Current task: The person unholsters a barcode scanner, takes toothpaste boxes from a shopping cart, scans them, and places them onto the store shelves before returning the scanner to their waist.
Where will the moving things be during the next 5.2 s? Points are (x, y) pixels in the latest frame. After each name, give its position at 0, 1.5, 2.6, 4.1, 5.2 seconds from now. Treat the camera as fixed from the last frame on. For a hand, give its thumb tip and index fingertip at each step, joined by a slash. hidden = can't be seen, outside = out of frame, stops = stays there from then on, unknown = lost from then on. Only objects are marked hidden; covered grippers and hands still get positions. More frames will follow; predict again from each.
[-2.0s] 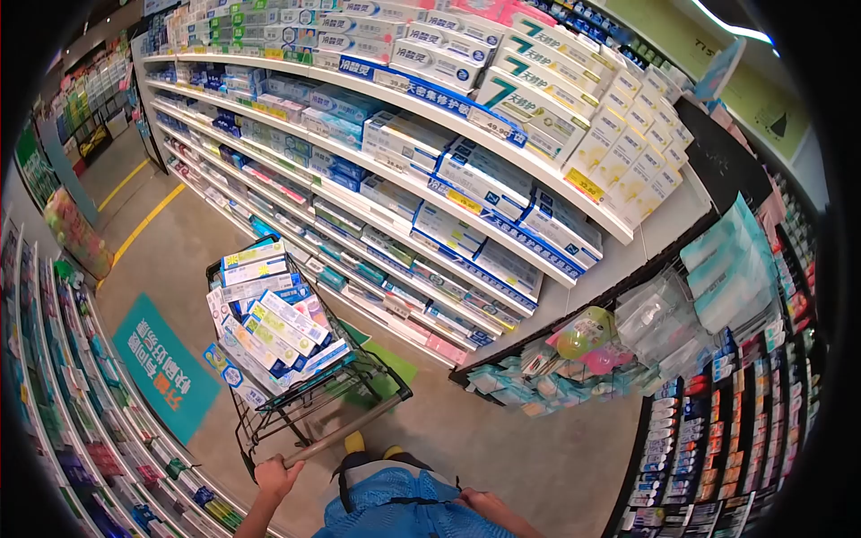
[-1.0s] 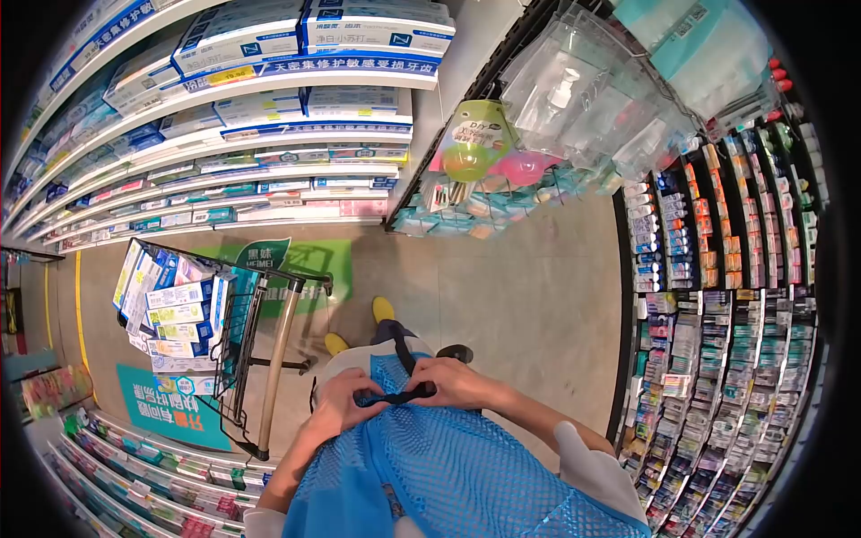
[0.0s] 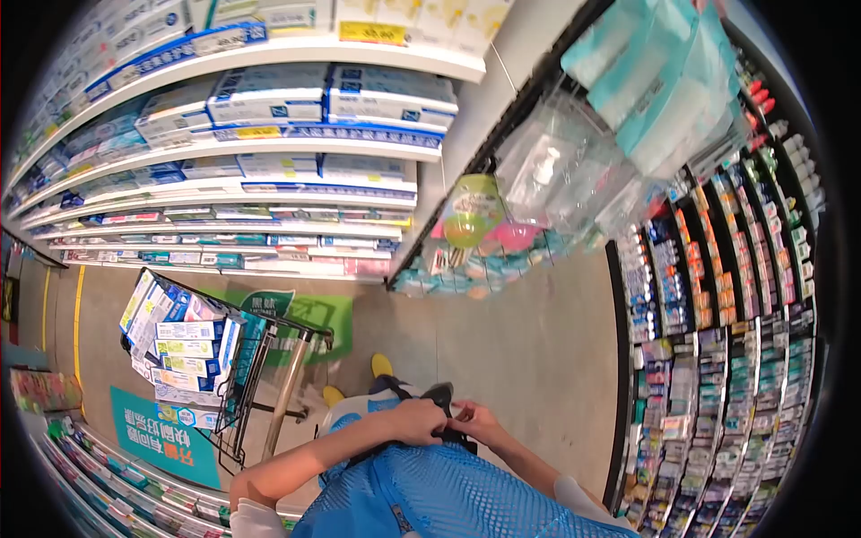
black handheld barcode scanner: (439, 398) hidden hidden (459, 414) (424, 405)
left hand: (438, 445)/(432, 433) (448, 418)/(449, 402) (430, 413)/(427, 408) (411, 438)/(414, 426) (378, 439)/(379, 432)
right hand: (445, 423)/(449, 406) (452, 405)/(455, 397) (428, 451)/(436, 438) (459, 455)/(467, 444) (480, 436)/(493, 437)

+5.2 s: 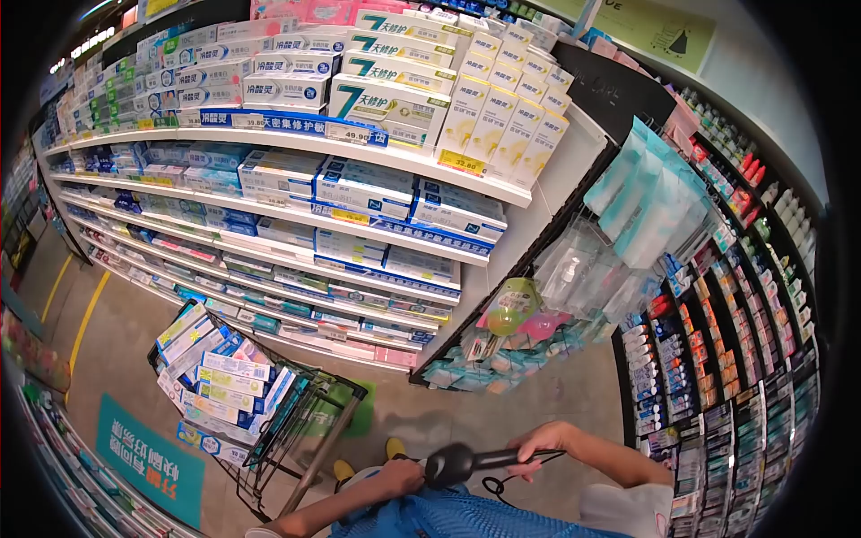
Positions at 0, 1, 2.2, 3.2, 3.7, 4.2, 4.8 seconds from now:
black wire shopping cart: (242, 401) (242, 401) (233, 397) (241, 406) (218, 425) (203, 442) (203, 432)
black handheld barcode scanner: (457, 464) (424, 397) (351, 403) (330, 413) (310, 427) (305, 426) (301, 433)
left hand: (420, 483)/(420, 479) (447, 421)/(422, 398) (316, 489)/(301, 503) (322, 497)/(305, 511) (305, 509)/(286, 522) (209, 503)/(215, 511) (194, 425)/(193, 430)
right hand: (523, 458)/(529, 467) (427, 443)/(421, 428) (361, 423)/(354, 400) (346, 425)/(338, 405) (326, 437)/(317, 417) (319, 444)/(312, 424) (315, 448)/(311, 429)

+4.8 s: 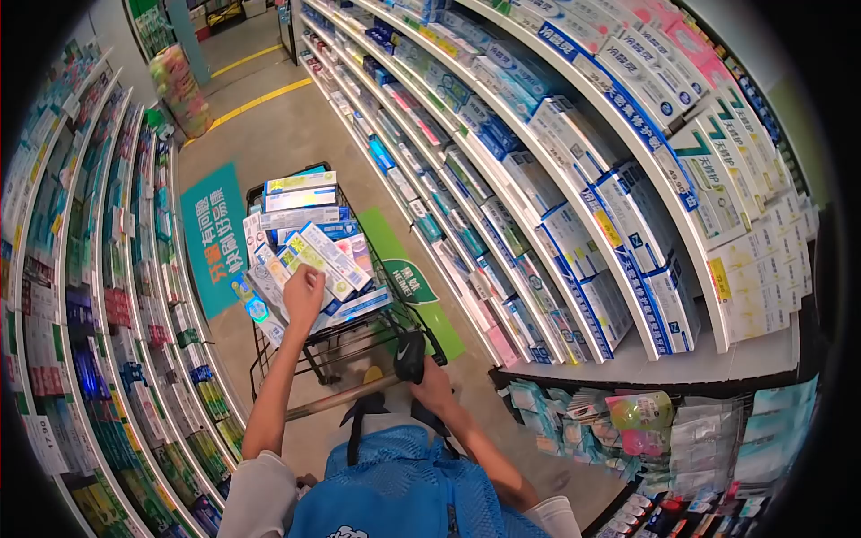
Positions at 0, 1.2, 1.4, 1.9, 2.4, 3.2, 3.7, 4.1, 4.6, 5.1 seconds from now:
black wire shopping cart: (323, 285) (279, 280) (288, 272) stops
black handheld barcode scanner: (410, 358) (421, 367) (468, 357) (482, 366) (486, 351) (546, 323) (547, 325) (546, 326) (535, 358) (555, 370)
white toothpaste box with lime graphic and blue ends: (336, 257) (336, 257) (336, 257) (298, 246) (328, 248) (474, 345) (482, 352) (485, 360) (497, 306) (528, 319)
left hand: (321, 272)/(314, 275) (326, 373)/(319, 379) (315, 306)/(302, 314) (325, 272)/(295, 258) (295, 268)/(298, 278) (405, 338)/(412, 342) (426, 332)/(435, 339) (458, 355)/(456, 357) (467, 317)/(484, 312) (485, 313)/(514, 308)
right hand: (409, 379)/(421, 362) (416, 391)/(421, 377) (457, 377)/(461, 374) (470, 379)/(472, 382) (472, 365)/(473, 364) (526, 334)/(529, 330) (528, 334)/(525, 330) (532, 335)/(527, 331) (525, 373)/(519, 367) (548, 396)/(543, 383)

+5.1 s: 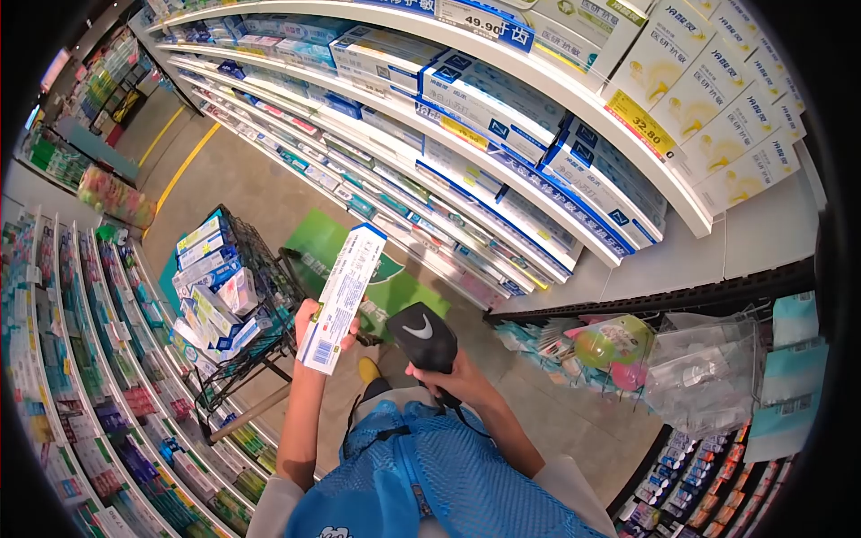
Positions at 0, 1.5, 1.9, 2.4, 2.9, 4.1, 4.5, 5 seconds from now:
black handheld barcode scanner: (422, 339) (544, 379) (556, 354) (541, 363) (539, 365) (514, 399) (527, 386) (545, 411)
white toothpaste box with lime graphic and blue ends: (342, 299) (479, 387) (487, 395) (497, 342) (495, 348) (445, 325) (451, 321) (539, 240)
left hand: (314, 304)/(354, 284) (454, 401)/(460, 369) (481, 395)/(487, 383) (489, 343)/(483, 325) (459, 299)/(448, 279) (470, 293)/(463, 320) (468, 287)/(468, 303) (542, 256)/(540, 231)
right hand: (415, 374)/(414, 358) (514, 386)/(517, 376) (534, 372)/(533, 356) (514, 389)/(531, 356) (507, 396)/(524, 364) (499, 435)/(512, 392) (505, 415)/(517, 389) (522, 426)/(530, 418)

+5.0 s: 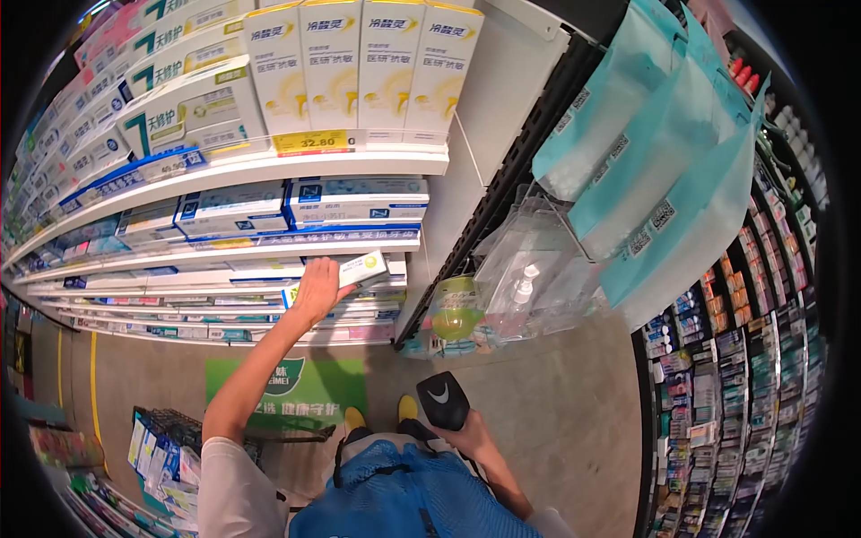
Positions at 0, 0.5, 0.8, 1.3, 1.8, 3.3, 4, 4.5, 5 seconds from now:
black handheld barcode scanner: (443, 402) (458, 408) (457, 406) (455, 405) hidden (394, 396) (437, 405) (448, 409) (443, 403)
white toothpaste box with lime graphic and blue ends: (336, 280) (346, 267) (348, 268) (348, 266) (350, 268) (335, 380) (347, 275) (355, 265) (359, 265)
left hand: (352, 288)/(334, 272) (358, 274)/(351, 248) (358, 271)/(349, 251) (361, 270)/(349, 253) (364, 266)/(356, 245) (339, 355)/(342, 374) (353, 289)/(350, 268) (360, 275)/(358, 255) (366, 274)/(362, 254)

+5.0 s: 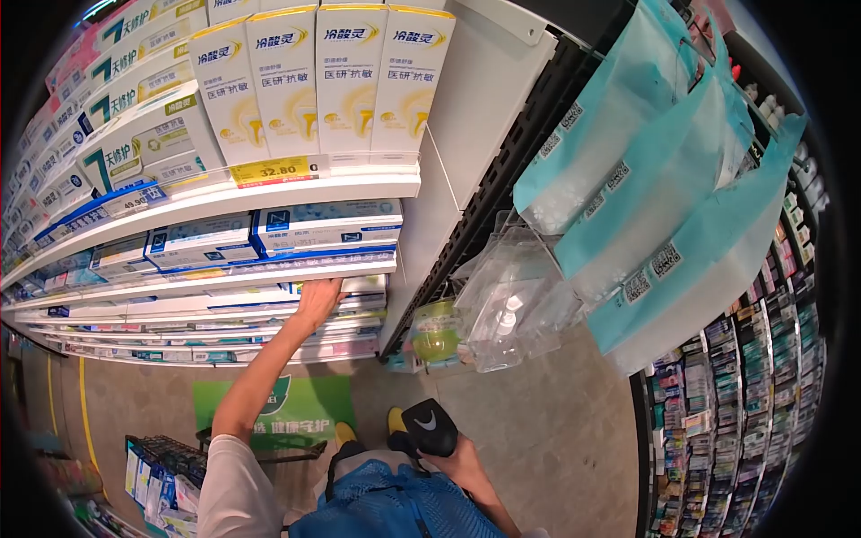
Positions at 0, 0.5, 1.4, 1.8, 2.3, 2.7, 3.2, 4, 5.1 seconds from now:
black wire shopping cart: (168, 484) (168, 484) (168, 484) (168, 484) (168, 484) (177, 536) (171, 537) (183, 506) (183, 506)
black handheld barcode scanner: (430, 428) (431, 425) (418, 427) (401, 425) (370, 447) (324, 500) (301, 513) (272, 485) (358, 476)
left hand: (344, 296)/(338, 275) (344, 299)/(338, 282) (336, 311)/(317, 279) (338, 394)/(307, 365) (254, 525)/(226, 524) (275, 526)/(270, 530) (270, 523)/(270, 530) (197, 533)/(194, 537) (256, 326)/(251, 325)
right hand: (422, 453)/(431, 430) (422, 448)/(428, 432) (414, 452)/(418, 431) (404, 452)/(404, 430) (380, 472)/(373, 447) (331, 522)/(329, 495) (310, 535)/(308, 523) (284, 506)/(272, 478) (355, 498)/(360, 477)

